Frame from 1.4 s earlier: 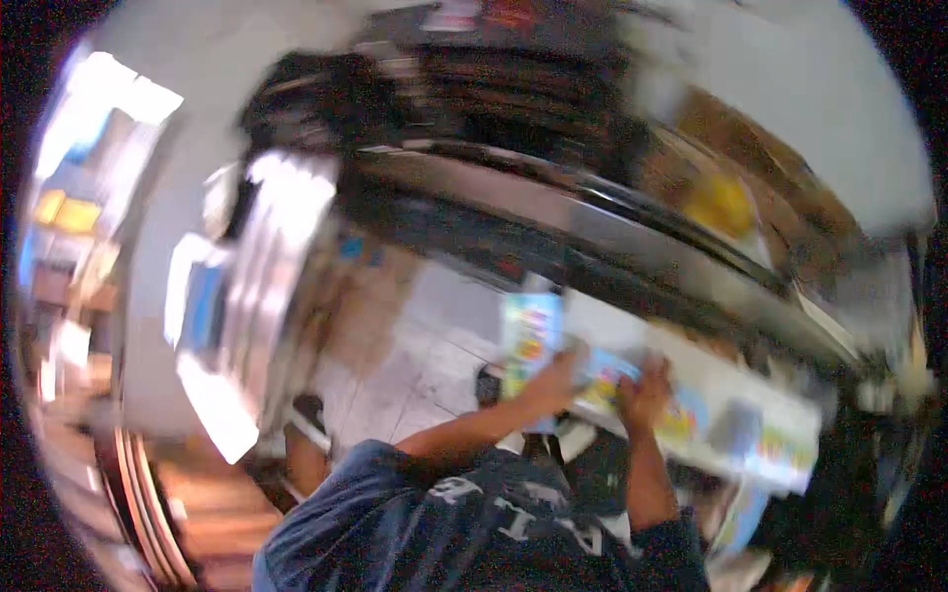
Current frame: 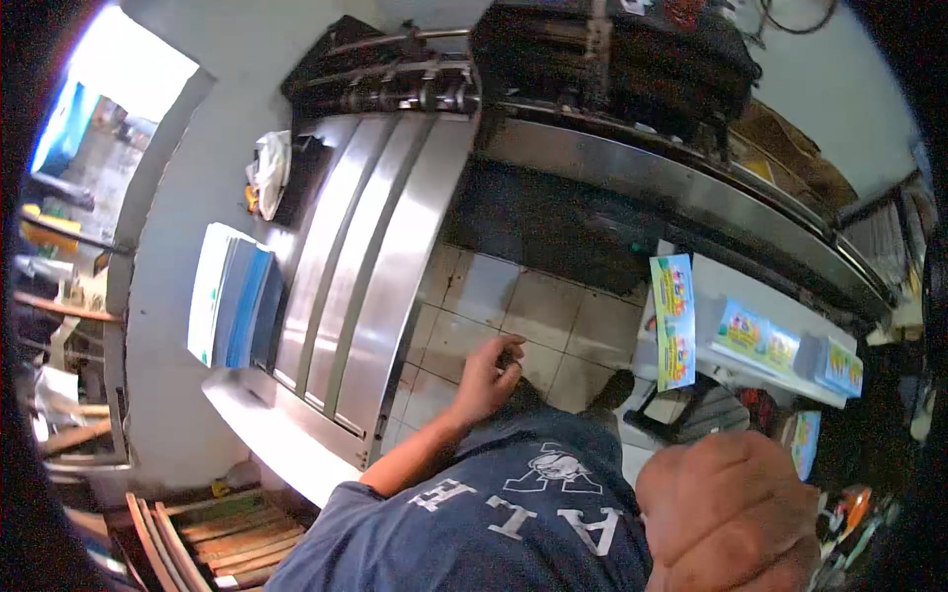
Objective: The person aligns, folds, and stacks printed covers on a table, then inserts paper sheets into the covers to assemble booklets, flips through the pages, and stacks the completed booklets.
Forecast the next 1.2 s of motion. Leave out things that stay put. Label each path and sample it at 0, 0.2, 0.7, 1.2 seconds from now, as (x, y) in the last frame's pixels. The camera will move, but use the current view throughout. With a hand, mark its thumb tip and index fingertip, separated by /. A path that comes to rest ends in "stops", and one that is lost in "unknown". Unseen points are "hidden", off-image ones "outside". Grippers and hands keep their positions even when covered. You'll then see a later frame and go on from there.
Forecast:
left hand: (512, 368)/(517, 341) (483, 361)/(485, 333) (474, 332)/(475, 317) (589, 340)/(590, 325)
right hand: outside (707, 499)/(707, 473) (612, 390)/(623, 391) (686, 366)/(683, 366)

